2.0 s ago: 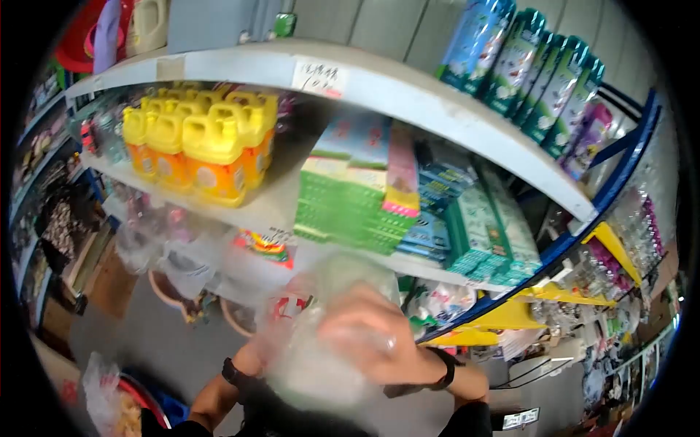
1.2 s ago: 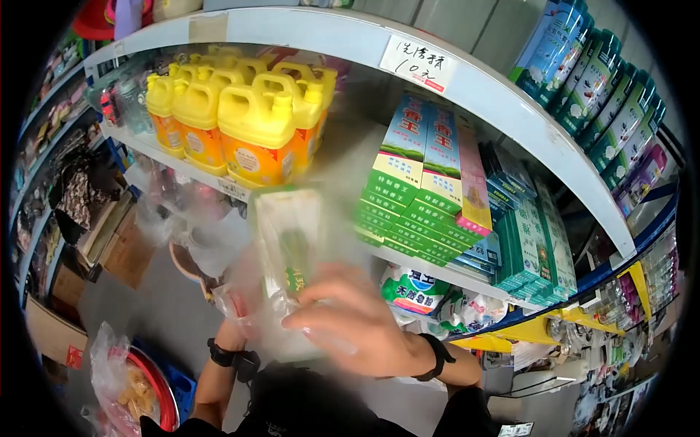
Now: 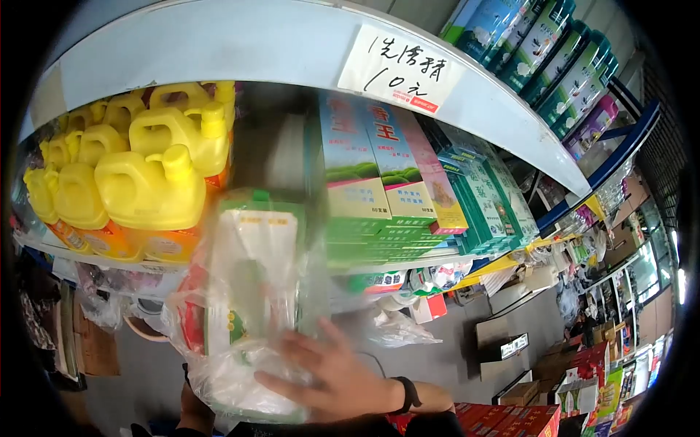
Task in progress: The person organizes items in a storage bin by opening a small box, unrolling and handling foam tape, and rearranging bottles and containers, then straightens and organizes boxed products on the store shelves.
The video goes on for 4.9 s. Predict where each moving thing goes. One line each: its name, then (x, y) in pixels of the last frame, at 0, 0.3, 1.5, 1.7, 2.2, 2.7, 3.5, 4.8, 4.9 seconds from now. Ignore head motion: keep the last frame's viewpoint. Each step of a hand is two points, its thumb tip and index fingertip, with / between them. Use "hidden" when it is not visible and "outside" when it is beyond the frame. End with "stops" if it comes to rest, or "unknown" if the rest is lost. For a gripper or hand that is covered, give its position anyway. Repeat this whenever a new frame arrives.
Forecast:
clear plastic bag of green and white boxes: (252, 300) (260, 260) (269, 218) stops
left hand: (197, 294)/(218, 280) (192, 278)/(216, 263) (309, 305)/(299, 282) (318, 285)/(307, 261) (315, 275)/(293, 255) (323, 272)/(299, 249) (319, 273)/(303, 249) stops
right hand: (293, 419)/(262, 369) (285, 352)/(281, 305) (368, 309)/(378, 292) (386, 306)/(392, 292) (347, 306)/(352, 271) (324, 309)/(328, 299) (331, 307)/(355, 262) (348, 310)/(352, 266) (345, 311)/(353, 267)

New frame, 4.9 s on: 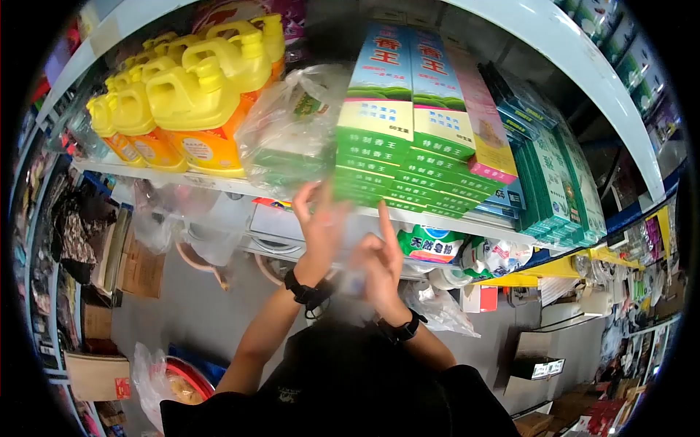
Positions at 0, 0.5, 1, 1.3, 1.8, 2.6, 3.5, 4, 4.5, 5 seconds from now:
left hand: (345, 203)/(329, 177) (343, 204)/(331, 178) (346, 202)/(334, 177) (349, 199)/(336, 177) (332, 212)/(334, 208) (345, 200)/(345, 208) (342, 214)/(331, 184) (341, 214)/(327, 183) (342, 220)/(327, 186) (341, 212)/(331, 171)
right hand: (361, 249)/(384, 206) (346, 246)/(383, 208) (350, 248)/(387, 207) (353, 250)/(386, 207) (367, 242)/(373, 214) (378, 209)/(370, 204) (381, 230)/(390, 202) (377, 233)/(385, 198) (374, 235)/(384, 198) (363, 234)/(391, 192)

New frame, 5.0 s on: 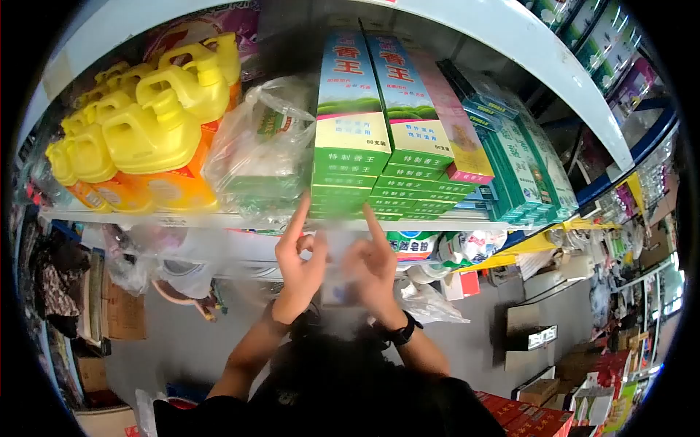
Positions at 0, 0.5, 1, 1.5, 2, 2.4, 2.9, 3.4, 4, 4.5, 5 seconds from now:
left hand: (320, 234)/(305, 195) (315, 236)/(301, 190) (326, 233)/(301, 187) (317, 227)/(303, 179) (324, 203)/(304, 162) (324, 191)/(305, 159) (318, 190)/(297, 159) (324, 181)/(306, 156) (312, 171)/(286, 138) (327, 161)/(303, 128) (288, 179)/(277, 149)
right hand: (347, 253)/(367, 207) (350, 243)/(378, 199) (358, 239)/(372, 195) (353, 239)/(374, 191) (358, 204)/(376, 181) (362, 190)/(371, 187) (377, 196)/(395, 173) (368, 183)/(376, 174) (378, 177)/(391, 160) (375, 173)/(378, 173) (388, 207)/(402, 188)

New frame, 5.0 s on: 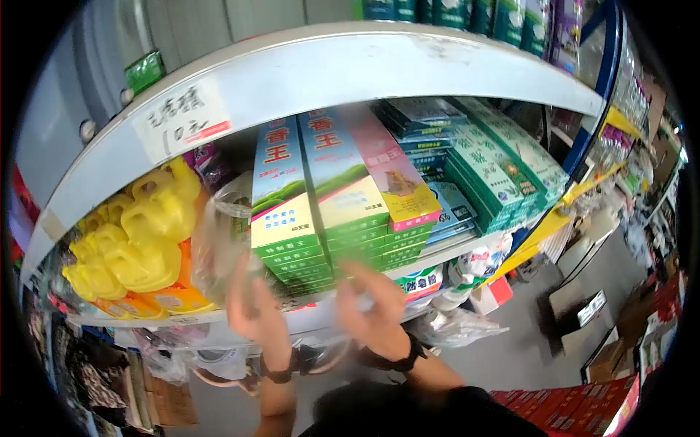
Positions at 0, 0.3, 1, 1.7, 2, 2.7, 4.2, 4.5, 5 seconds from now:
left hand: (250, 278)/(235, 255) (258, 281)/(236, 259) (411, 258)/(398, 218) (337, 296)/(287, 276) (278, 288)/(255, 252) (318, 311)/(282, 281) (301, 304)/(278, 284) (304, 304)/(276, 283) (310, 311)/(281, 290)
right hand: (339, 278)/(342, 260) (411, 259)/(436, 237) (412, 222)/(425, 182) (419, 263)/(453, 228) (397, 292)/(424, 265) (403, 302)/(433, 280) (346, 315)/(330, 310) (344, 320)/(328, 313) (344, 324)/(333, 315)

